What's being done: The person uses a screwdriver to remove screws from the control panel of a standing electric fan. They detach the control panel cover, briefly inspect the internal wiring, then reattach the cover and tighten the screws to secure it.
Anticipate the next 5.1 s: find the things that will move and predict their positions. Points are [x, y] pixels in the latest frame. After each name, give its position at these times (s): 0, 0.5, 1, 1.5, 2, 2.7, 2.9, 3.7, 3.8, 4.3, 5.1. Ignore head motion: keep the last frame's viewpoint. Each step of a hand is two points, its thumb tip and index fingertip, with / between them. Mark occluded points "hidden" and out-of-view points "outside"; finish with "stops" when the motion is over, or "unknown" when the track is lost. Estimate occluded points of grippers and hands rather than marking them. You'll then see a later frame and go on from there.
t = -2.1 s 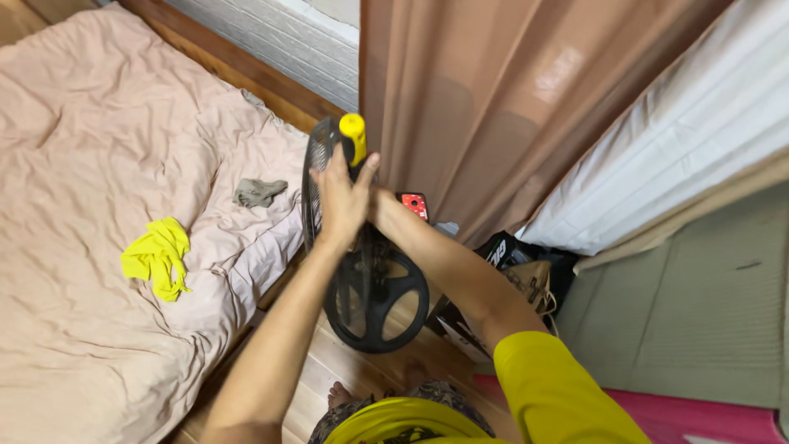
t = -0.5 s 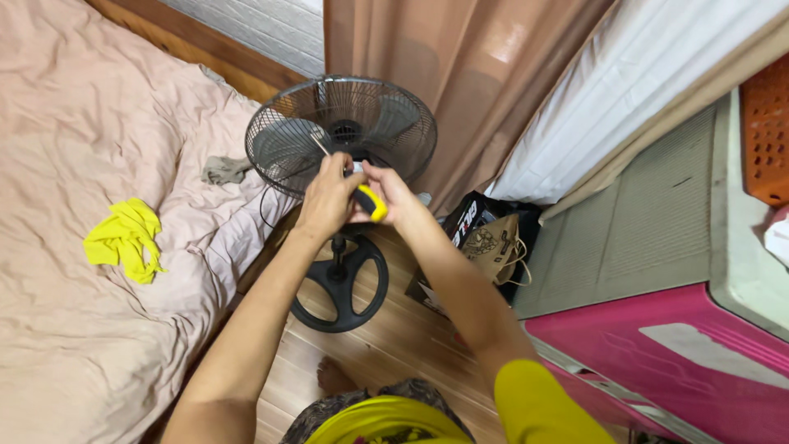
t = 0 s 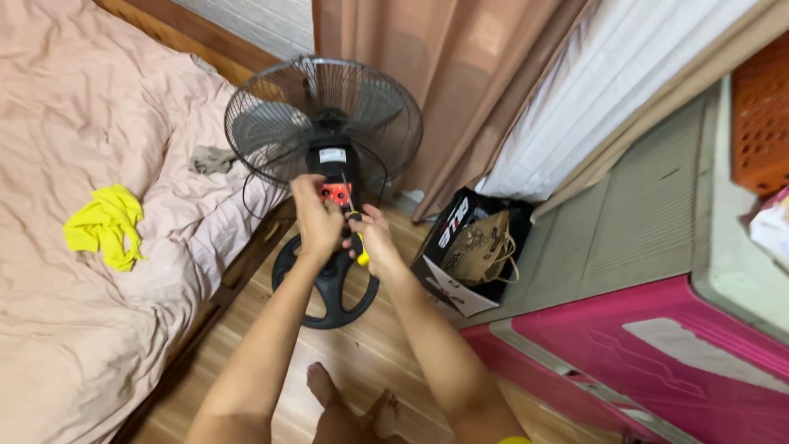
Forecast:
yellow and black screwdriver: [355, 224] [348, 260] [335, 263] [335, 263] [339, 260] [338, 264] [334, 263] [336, 263] [336, 263] [343, 260] [338, 264]
black standing electric fan: [330, 141] [327, 129] [322, 128] stops
black motor cover with red control panel: [334, 175] [332, 163] [327, 162] [330, 161] [328, 160] stops
left hand: [326, 205]/[321, 183] [314, 184]/[319, 193] [315, 183]/[325, 188] [320, 185]/[326, 190] [319, 184]/[325, 189] [320, 184]/[326, 191] [320, 185]/[325, 190] [320, 185]/[325, 190] [320, 184]/[326, 190] [321, 186]/[325, 189] [330, 215]/[334, 212]
right hand: [354, 219]/[359, 206] [347, 271]/[351, 254] [331, 272]/[338, 258] [329, 270]/[336, 255] [344, 266]/[335, 257] [331, 273]/[342, 261] [333, 269]/[334, 262] [335, 267]/[333, 263] [335, 267]/[333, 263] [336, 271]/[349, 258] [333, 276]/[343, 266]

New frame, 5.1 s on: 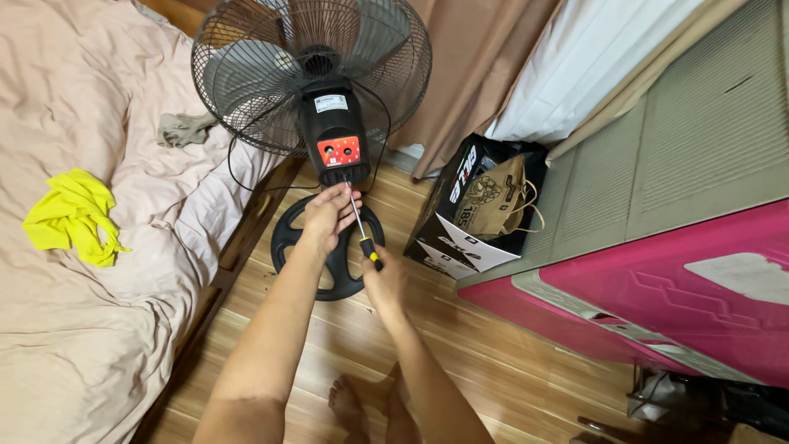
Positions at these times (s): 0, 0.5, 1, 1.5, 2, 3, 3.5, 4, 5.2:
left hand: [346, 190]/[349, 187] [351, 191]/[350, 182] [348, 187]/[349, 181] [345, 188]/[344, 181] [346, 188]/[345, 180] [348, 188]/[348, 185] [348, 190]/[343, 181] [343, 188]/[342, 180] [341, 144]/[325, 148]
right hand: [362, 257]/[370, 245] [362, 260]/[368, 249] [360, 257]/[366, 246] [361, 255]/[352, 252] [362, 254]/[351, 252] [367, 252]/[355, 251] [364, 257]/[374, 240] [365, 255]/[363, 249] [358, 245]/[360, 235]

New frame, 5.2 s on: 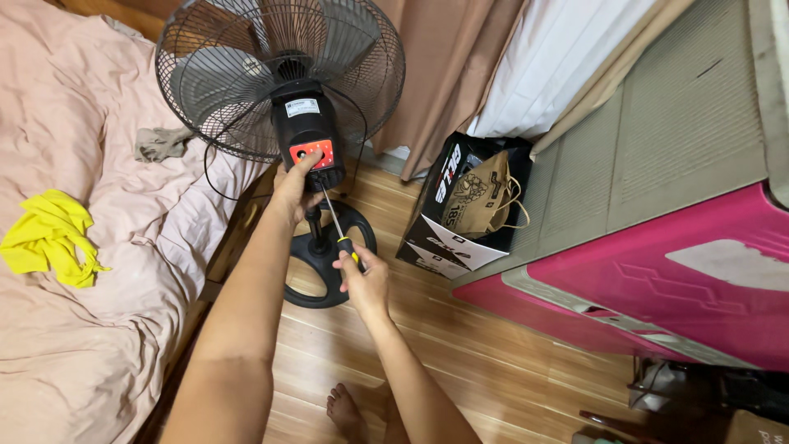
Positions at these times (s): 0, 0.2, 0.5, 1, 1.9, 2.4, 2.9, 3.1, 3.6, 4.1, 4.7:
left hand: [318, 151]/[305, 156] [318, 151]/[305, 153] [318, 152]/[307, 155] [321, 155]/[310, 157] [320, 156]/[306, 161] [327, 169]/[320, 175] [334, 204]/[334, 211] [332, 205]/[333, 211] [339, 210]/[337, 218] [338, 213]/[340, 218] [337, 214]/[343, 215]
right hand: [341, 252]/[344, 242] [340, 248]/[347, 235] [339, 252]/[345, 239] [339, 252]/[344, 240] [349, 246]/[346, 260] [350, 253]/[365, 240] [357, 252]/[351, 252] [353, 254]/[339, 260] [341, 266]/[341, 264] [332, 281]/[353, 272] [350, 272]/[344, 272]

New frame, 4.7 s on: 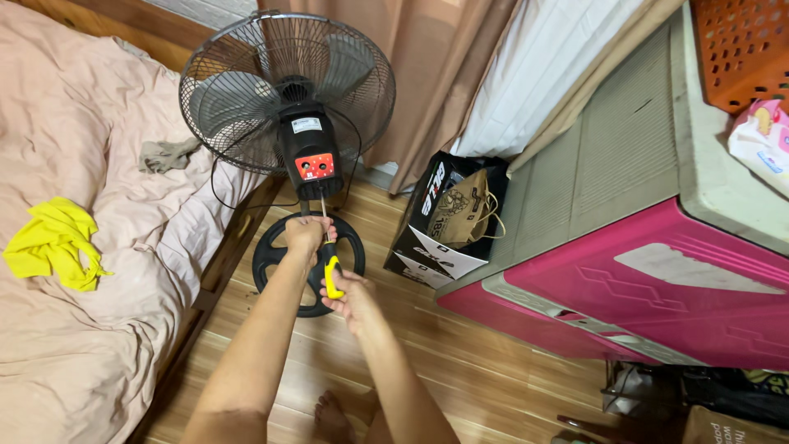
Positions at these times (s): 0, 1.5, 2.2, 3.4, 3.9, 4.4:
left hand: [325, 221]/[331, 221] [327, 222]/[328, 223] [326, 223]/[330, 225] [342, 229]/[334, 234] [332, 226]/[335, 229] [324, 229]/[331, 232]
right hand: [336, 273]/[331, 274] [337, 267]/[334, 268] [340, 272]/[326, 280] [328, 279]/[350, 264] [336, 272]/[342, 270] [337, 261]/[328, 267]

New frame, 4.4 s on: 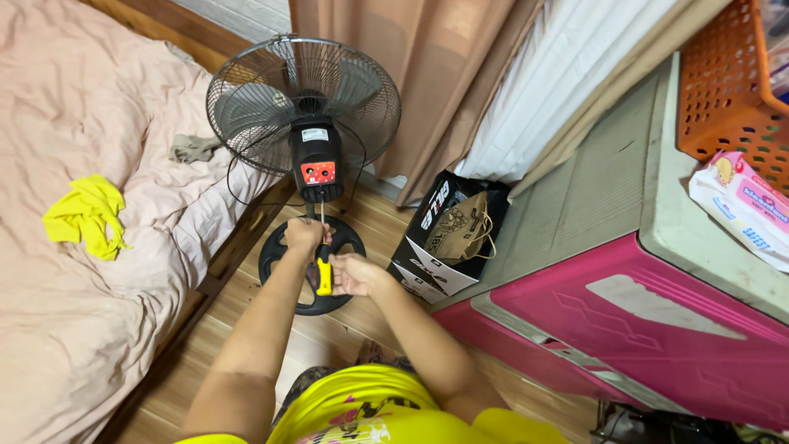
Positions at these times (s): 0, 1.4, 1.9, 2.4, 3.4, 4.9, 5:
left hand: [320, 225]/[326, 229] [321, 220]/[320, 226] [321, 218]/[326, 222] [322, 214]/[328, 218] [324, 209]/[324, 214] [324, 207]/[324, 211] [324, 205]/[328, 208]
right hand: [327, 257]/[319, 261] [315, 257]/[319, 260] [312, 265]/[331, 261] [315, 262]/[317, 269] [315, 258]/[315, 263] stops

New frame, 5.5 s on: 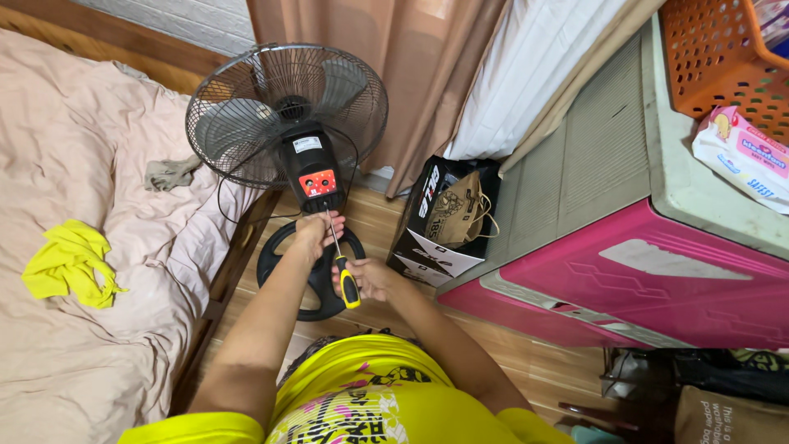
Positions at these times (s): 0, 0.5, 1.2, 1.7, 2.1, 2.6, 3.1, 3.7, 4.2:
yellow and black screwdriver: [341, 260] [339, 263] [349, 262] [355, 267] [346, 261] [275, 272] [255, 276] [274, 284] [281, 298]
black motor cover with red control panel: [312, 165] [312, 165] [312, 165] [312, 165] [312, 165] [308, 172] [312, 179] [331, 220] [339, 242]
left hand: [328, 214]/[335, 213] [326, 214]/[333, 214] [322, 206]/[329, 206] [321, 210]/[327, 212] [293, 200]/[300, 202] [249, 204]/[255, 206] [222, 211]/[230, 212] [250, 217]/[258, 219] [265, 221]/[268, 223]
right hand: [345, 264]/[336, 270] [344, 258]/[331, 272] [347, 256]/[342, 266] [355, 263]/[346, 268] [345, 257]/[337, 264] [298, 208]/[348, 177] [294, 212]/[342, 176] [316, 251]/[361, 215] [333, 276]/[371, 231]

